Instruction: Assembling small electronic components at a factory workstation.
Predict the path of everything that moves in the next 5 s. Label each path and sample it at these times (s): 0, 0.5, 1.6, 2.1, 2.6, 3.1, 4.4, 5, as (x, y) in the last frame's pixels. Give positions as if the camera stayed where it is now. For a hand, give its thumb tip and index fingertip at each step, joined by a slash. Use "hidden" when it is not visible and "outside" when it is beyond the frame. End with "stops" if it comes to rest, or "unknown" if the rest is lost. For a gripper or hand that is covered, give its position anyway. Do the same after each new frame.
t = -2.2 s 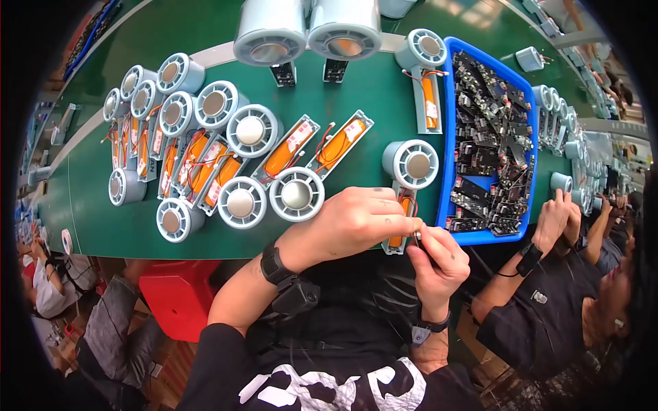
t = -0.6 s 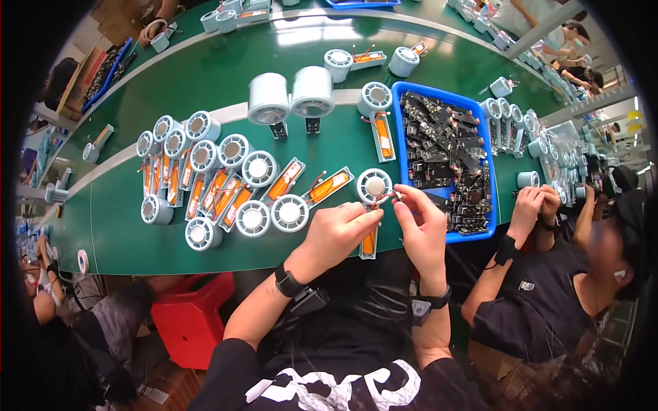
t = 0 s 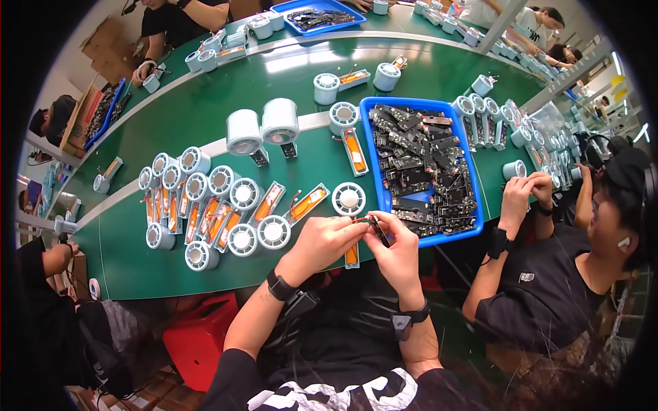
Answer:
left hand: (357, 235)/(363, 226) (349, 236)/(362, 227) (360, 239)/(362, 232) (359, 241)/(361, 236) (364, 242)/(359, 235) (361, 242)/(359, 232) (363, 241)/(364, 234) (368, 245)/(368, 239)
right hand: (366, 233)/(370, 212) (368, 234)/(368, 219) (375, 249)/(376, 229) (375, 249)/(377, 231) (381, 246)/(378, 227) (376, 249)/(371, 232) (382, 245)/(372, 230) (384, 239)/(375, 225)

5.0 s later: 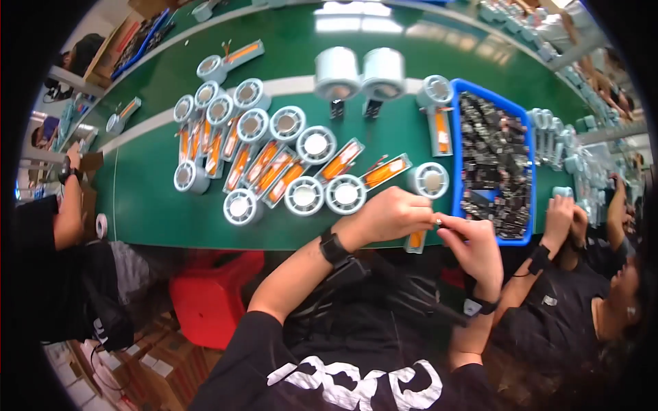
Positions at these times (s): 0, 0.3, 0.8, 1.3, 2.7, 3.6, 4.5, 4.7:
narrow black circuit board: (446, 227) (449, 216) (442, 210) (441, 212) (440, 202) (435, 215) (429, 219) (430, 220)
left hand: (433, 231)/(436, 225) (423, 219)/(431, 205) (421, 211)/(425, 196) (422, 213)/(423, 204) (412, 205)/(417, 195) (415, 208)/(415, 199) (407, 214)/(417, 199) (411, 215)/(418, 199)
right hand: (450, 229)/(445, 212) (443, 219)/(440, 203) (438, 212)/(435, 195) (436, 214)/(431, 205) (442, 203)/(436, 194) (436, 213)/(437, 203) (425, 220)/(435, 200) (424, 221)/(436, 201)

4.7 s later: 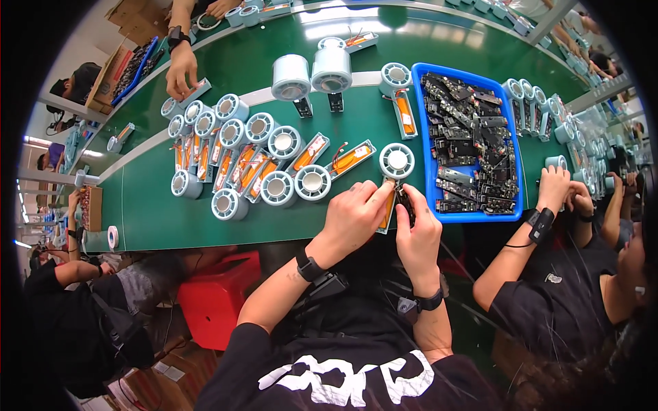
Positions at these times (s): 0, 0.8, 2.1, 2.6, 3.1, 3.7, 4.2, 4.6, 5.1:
light blue handheld fan with open handle: (394, 180) (385, 176) (389, 158) (471, 29) (489, 17) stops
light blue handheld fan with orange battery: (345, 45) (345, 45) (345, 45) (345, 45) (439, 21) outside (352, 101) (373, 99) (373, 99)
light blue handheld fan with orange battery: (183, 100) (183, 100) (183, 100) (183, 100) (183, 100) (183, 100) (183, 100) (292, 56) (346, 30)
left hand: (386, 201)/(390, 184) (383, 205)/(385, 187) (375, 205)/(375, 189) (386, 207)/(388, 200) stops
right hand: (401, 206)/(408, 184) (402, 200)/(406, 184) (409, 181)/(427, 155) (468, 56)/(474, 49) (447, 54)/(427, 37) (380, 27)/(387, 18) (372, 92)/(378, 68) (338, 59)/(322, 47) (370, 38)/(382, 41)

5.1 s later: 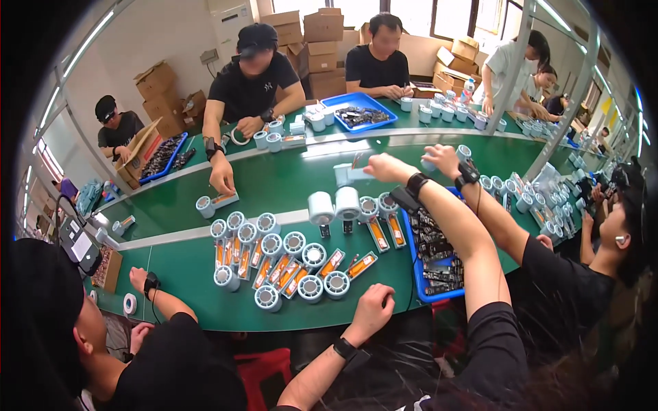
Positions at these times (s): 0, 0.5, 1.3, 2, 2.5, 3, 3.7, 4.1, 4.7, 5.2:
light blue handheld fan with orange battery: (353, 174) (385, 271) (386, 284) stops
narrow black circuit board: hidden hidden hidden (384, 317) (377, 324) (354, 302) (371, 296) stops
left hand: (389, 296)/(390, 293) (372, 299)/(367, 277) (374, 292)/(363, 266) (377, 325)/(381, 309) (375, 324)/(382, 314) (357, 302)/(361, 290) (368, 299)/(373, 287) stops
right hand: (363, 171)/(371, 172) (383, 305)/(396, 299) (440, 279)/(438, 272) (393, 319)/(393, 307) (385, 324)/(384, 315) (394, 301)/(394, 293) (379, 296)/(379, 290) stops

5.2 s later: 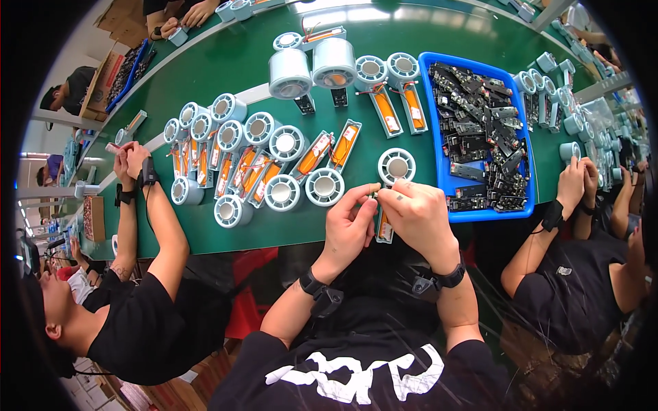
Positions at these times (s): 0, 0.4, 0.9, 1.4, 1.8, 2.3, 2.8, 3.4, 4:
narrow black circuit board: (372, 198) (377, 198) (378, 201) (380, 202) (382, 232) (405, 229) (411, 217) (420, 217) (414, 220)
left hand: (372, 202)/(378, 188) (375, 202)/(382, 190) (375, 204)/(384, 194) (381, 205)/(386, 191) (376, 222)/(378, 199) (378, 216)/(393, 205) (390, 216)/(397, 209) (398, 217)/(403, 207) (399, 219)/(401, 209)
right hand: (385, 200)/(387, 199) (392, 203)/(396, 201) (394, 200)/(401, 199) (390, 202)/(397, 198) (393, 241)/(404, 215) (400, 242)/(407, 212) (408, 234)/(411, 207) (416, 233)/(419, 205) (413, 234)/(414, 210)

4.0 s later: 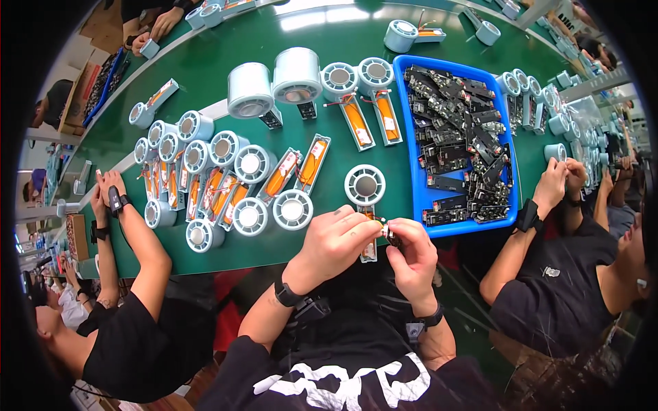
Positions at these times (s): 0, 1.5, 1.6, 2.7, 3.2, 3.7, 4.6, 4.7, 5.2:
narrow black circuit board: (390, 234) (392, 237) (391, 238) (405, 215) (412, 217) (405, 228) (399, 224) (400, 227) (410, 236)
left hand: (374, 234)/(376, 225) (382, 235)/(379, 221) (383, 236)/(380, 221) (386, 220)/(385, 212) (384, 223)/(388, 215) (384, 226)/(388, 218) (386, 227)/(390, 216) (387, 227)/(391, 217) (385, 231)/(388, 221)
right hand: (390, 248)/(390, 225) (389, 240)/(387, 223) (390, 241)/(387, 223) (405, 227)/(405, 205) (407, 227)/(410, 205) (399, 237)/(403, 216) (402, 235)/(398, 214) (402, 236)/(399, 215) (399, 236)/(396, 220)

